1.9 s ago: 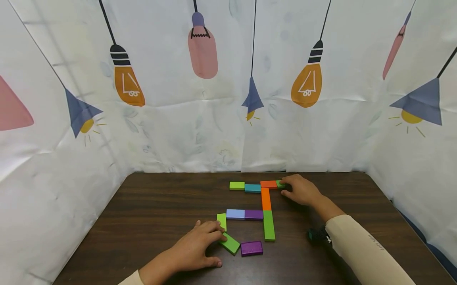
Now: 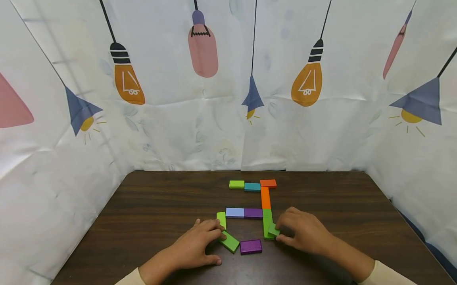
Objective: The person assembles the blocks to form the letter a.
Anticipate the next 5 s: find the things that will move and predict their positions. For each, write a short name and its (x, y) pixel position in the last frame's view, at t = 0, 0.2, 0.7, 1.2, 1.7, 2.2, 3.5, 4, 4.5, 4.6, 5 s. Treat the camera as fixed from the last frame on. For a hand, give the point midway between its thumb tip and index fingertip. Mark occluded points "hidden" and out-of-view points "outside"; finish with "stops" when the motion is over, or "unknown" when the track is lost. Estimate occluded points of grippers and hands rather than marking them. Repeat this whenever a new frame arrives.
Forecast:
small green square block: (273, 230) (272, 238) (270, 246) stops
red-orange rectangular block: (268, 183) (268, 183) (268, 183) (268, 183) (268, 183) (268, 183) (268, 183) (268, 184) (274, 183) (277, 184) (283, 186)
right hand: (271, 238) (269, 245) (267, 255) (266, 257) (265, 256) (265, 257) (271, 189) (268, 188) (273, 188) (277, 188) (282, 188)

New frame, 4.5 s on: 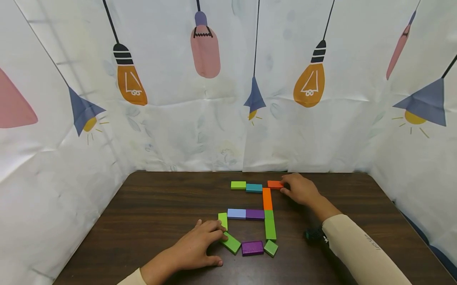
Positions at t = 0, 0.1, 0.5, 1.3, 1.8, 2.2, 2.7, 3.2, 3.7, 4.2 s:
red-orange rectangular block: (276, 184) (279, 185) (285, 187) (290, 198) (289, 212) (288, 224) (287, 239) (287, 253) (286, 258) (286, 259)
right hand: (275, 189) (279, 189) (284, 189) (289, 205) (288, 219) (288, 233) (285, 250) (285, 265) (285, 270) (285, 271)

